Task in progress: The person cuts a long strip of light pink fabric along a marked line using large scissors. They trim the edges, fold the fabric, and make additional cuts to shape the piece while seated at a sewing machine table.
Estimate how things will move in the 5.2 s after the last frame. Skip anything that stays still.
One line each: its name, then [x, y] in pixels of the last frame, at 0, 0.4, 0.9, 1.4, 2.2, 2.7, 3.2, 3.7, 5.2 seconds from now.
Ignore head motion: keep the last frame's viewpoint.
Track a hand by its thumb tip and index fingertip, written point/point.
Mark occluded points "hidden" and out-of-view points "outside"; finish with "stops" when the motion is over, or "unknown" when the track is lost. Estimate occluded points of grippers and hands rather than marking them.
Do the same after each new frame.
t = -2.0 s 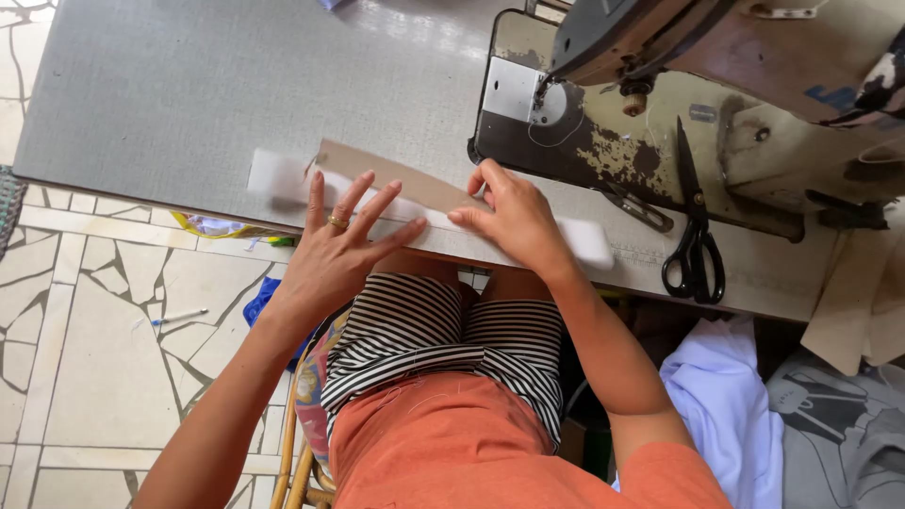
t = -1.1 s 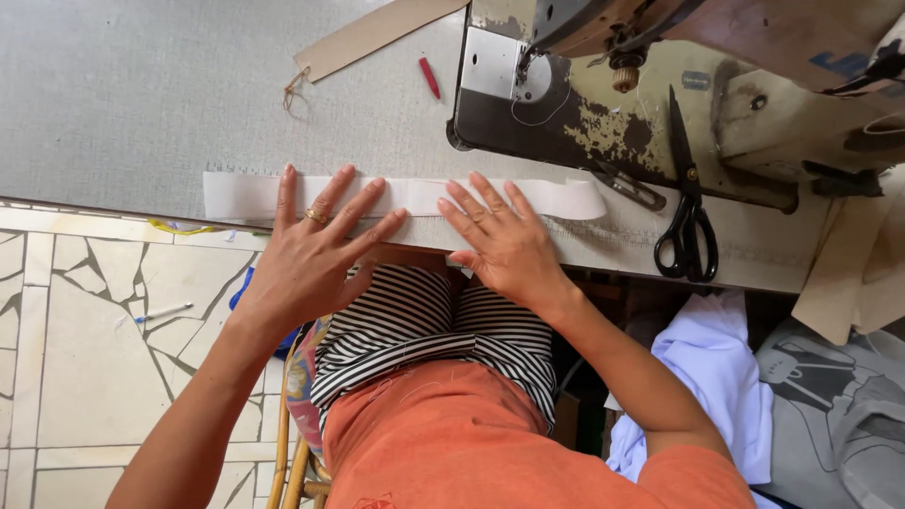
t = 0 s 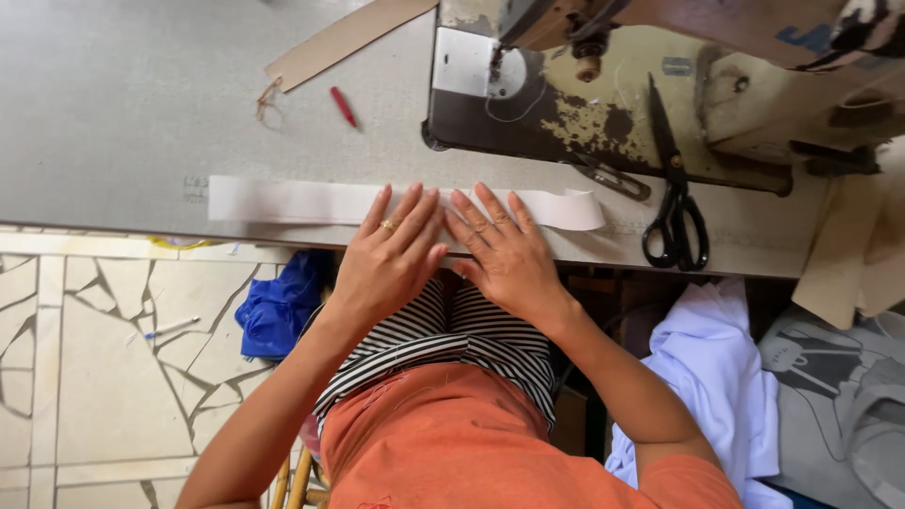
long light pink fabric strip: [389, 205] [397, 203] [381, 208] [376, 206] [376, 228] [374, 227] [371, 228] [370, 231] [361, 235]
large black scissors: [674, 171] [674, 171] [677, 176] [578, 300] [474, 288] [452, 265] [450, 263] [449, 263] [474, 279]
right hand: [446, 268]/[441, 211] [486, 266]/[505, 209] [658, 245]/[685, 226] [599, 377]/[551, 370] [476, 347]/[469, 372] [430, 322]/[426, 353] [426, 320]/[423, 353] [420, 324]/[419, 352] [461, 349]/[470, 360]

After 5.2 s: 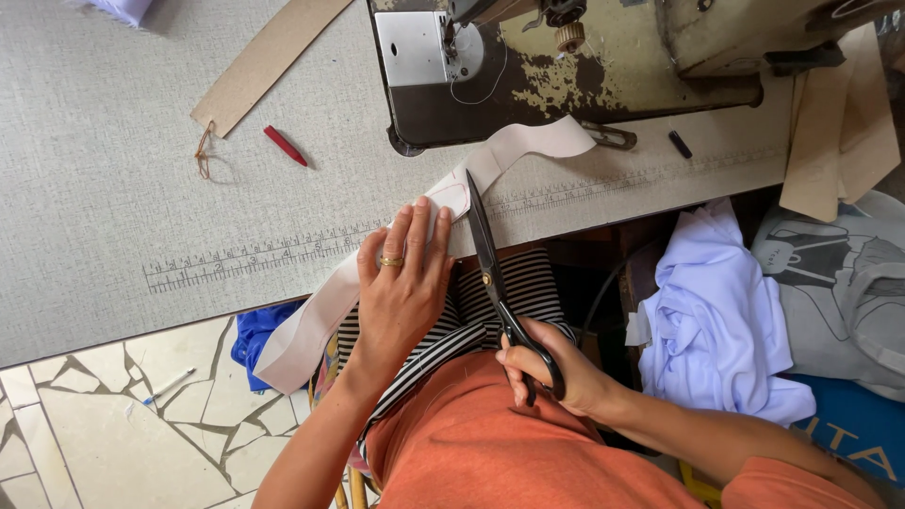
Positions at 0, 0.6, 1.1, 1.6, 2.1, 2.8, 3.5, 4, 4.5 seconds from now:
long light pink fabric strip: [362, 269] [353, 272] [352, 270] [343, 267] [323, 253] [304, 229] stops
large black scissors: [491, 279] [502, 266] [507, 258] [516, 259] [527, 259] [524, 251] [530, 249] [526, 243] [529, 241]
left hand: [453, 253]/[445, 211] [447, 254]/[442, 214] [447, 253]/[442, 213] [440, 255]/[441, 218] [434, 260]/[436, 224] [447, 279]/[444, 229] [440, 274]/[440, 230] [434, 272]/[437, 234] [430, 272]/[437, 234]
right hand: [497, 353]/[510, 363] [515, 336]/[525, 340] [523, 327]/[533, 329] [539, 325]/[552, 326] [562, 323]/[571, 324] [558, 310]/[573, 303] [574, 302]/[587, 296] [568, 298]/[584, 289] [574, 289]/[588, 284]

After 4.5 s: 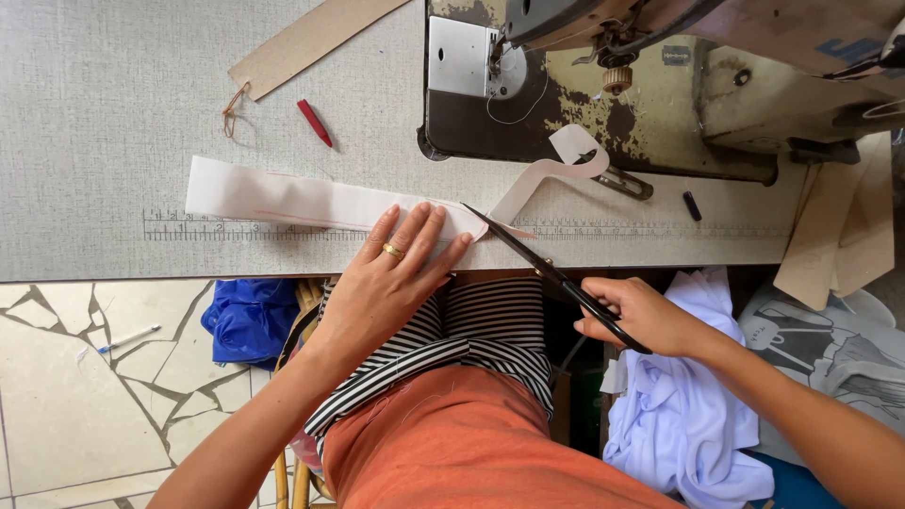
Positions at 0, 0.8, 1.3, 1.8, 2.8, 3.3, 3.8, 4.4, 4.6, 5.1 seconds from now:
long light pink fabric strip: [337, 205] [339, 197] [337, 195] [339, 192] [344, 200] [344, 204] [347, 189] [353, 188] [352, 200] [359, 221]
large black scissors: [544, 267] [555, 261] [546, 251] [551, 243] [549, 249] [544, 242] [545, 231] [554, 233] [522, 288] [507, 313]
long curled pink fabric scrap: hidden hidden hidden hidden [557, 166] [557, 166] [557, 166] [566, 148] stops
small pointed pink fabric scrap: hidden hidden hidden hidden [446, 124] [446, 124] [446, 124] [455, 81] stops
left hand: [448, 276]/[465, 242] [444, 272]/[465, 241] [441, 272]/[462, 241] [425, 264]/[465, 237] [446, 278]/[467, 248] [448, 277]/[467, 252] [450, 277]/[445, 242] [454, 271]/[445, 240] [454, 278]/[452, 253] [260, 192]/[226, 199]
right hand: [579, 323]/[595, 321] [599, 314]/[612, 313] [593, 304]/[602, 299] [601, 289]/[631, 277] [581, 310]/[600, 305] [589, 296]/[610, 289] [596, 276]/[615, 266] [567, 289]/[584, 293] [557, 355]/[577, 363] [538, 377]/[559, 376]

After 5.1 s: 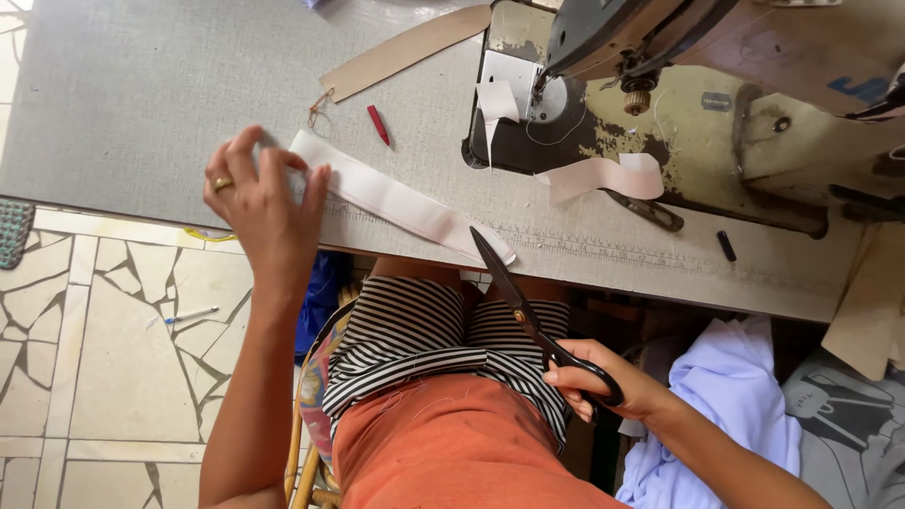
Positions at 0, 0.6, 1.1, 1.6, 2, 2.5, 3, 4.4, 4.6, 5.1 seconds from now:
long light pink fabric strip: [400, 206] [441, 254] [459, 316] [394, 270] [418, 279] [428, 268] [425, 247] [319, 191] [368, 186] [379, 216]
large black scissors: [522, 314] [546, 231] [491, 224] [506, 266] [551, 279] [556, 274] [555, 250] [564, 207] [502, 218] [512, 212]
left hand: [325, 171]/[299, 171] [371, 211]/[362, 188] [426, 262]/[398, 215] [319, 197]/[279, 171] [347, 212]/[319, 177] [366, 196]/[334, 160] [358, 170]/[323, 122] [336, 242]/[351, 221] [392, 234]/[401, 213] [379, 229]/[369, 203]
right hand: [544, 378]/[565, 382] [516, 283]/[538, 263] [455, 312]/[475, 294] [468, 350]/[486, 340] [494, 359]/[515, 348] [497, 352]/[516, 340] [493, 330]/[512, 315] [525, 296]/[534, 284] [454, 320]/[473, 296] [453, 308]/[476, 287]

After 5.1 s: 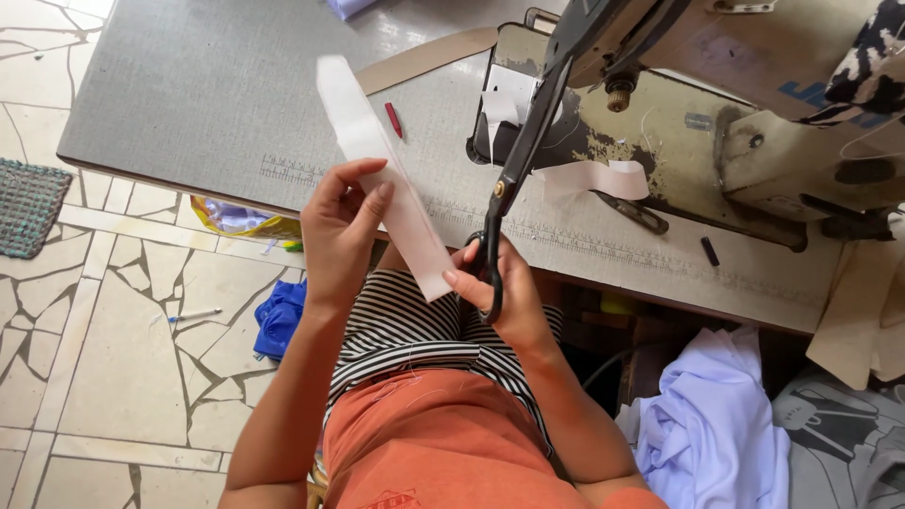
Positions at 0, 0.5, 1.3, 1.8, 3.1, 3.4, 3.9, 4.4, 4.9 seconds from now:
long light pink fabric strip: [385, 181] [399, 190] [405, 237] [416, 228] [444, 207] [415, 154] [440, 153] [447, 157] [451, 161]
large black scissors: [503, 189] [516, 195] [521, 242] [529, 236] [543, 229] [531, 291] [508, 328] stops
left hand: [384, 188]/[376, 164] [412, 224]/[408, 191] [367, 201]/[348, 162] [410, 236]/[324, 178] [476, 290]/[459, 229] [455, 262]/[431, 188] [466, 262]/[451, 178] [467, 266]/[459, 182] [469, 270]/[461, 185]
right hand: [446, 275]/[469, 259] [457, 279]/[478, 262] [479, 321]/[495, 305] [487, 314]/[502, 298] [495, 303]/[510, 288] [509, 356]/[502, 350] [501, 397]/[511, 390] stops

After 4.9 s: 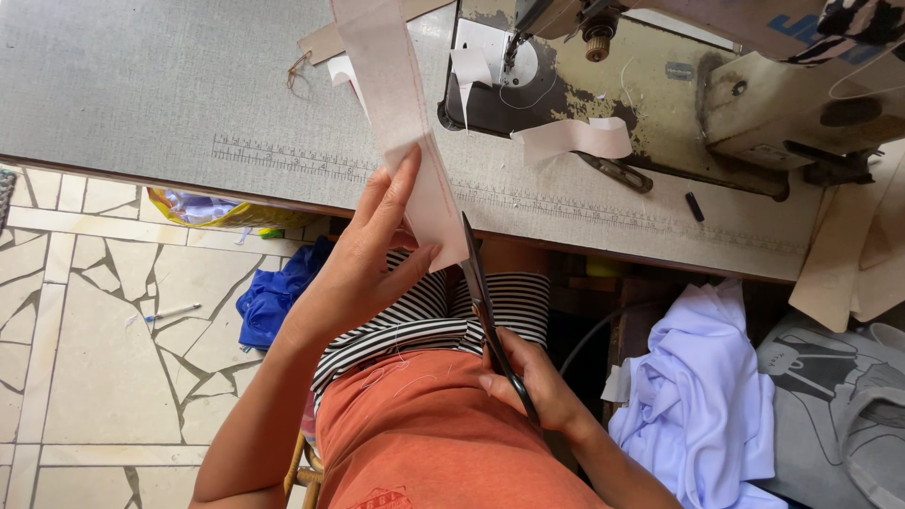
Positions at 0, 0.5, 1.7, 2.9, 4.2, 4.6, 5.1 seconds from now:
long light pink fabric strip: [402, 130] [397, 132] [386, 141] [422, 155] [413, 179] [414, 182] [428, 193]
large black scissors: [482, 307] [483, 308] [483, 318] [498, 328] stops
left hand: [432, 250]/[415, 157] [433, 252]/[411, 154] [408, 214]/[404, 170] [448, 262]/[446, 206] [429, 245]/[416, 178] [435, 248]/[413, 176] [448, 263]/[430, 196]

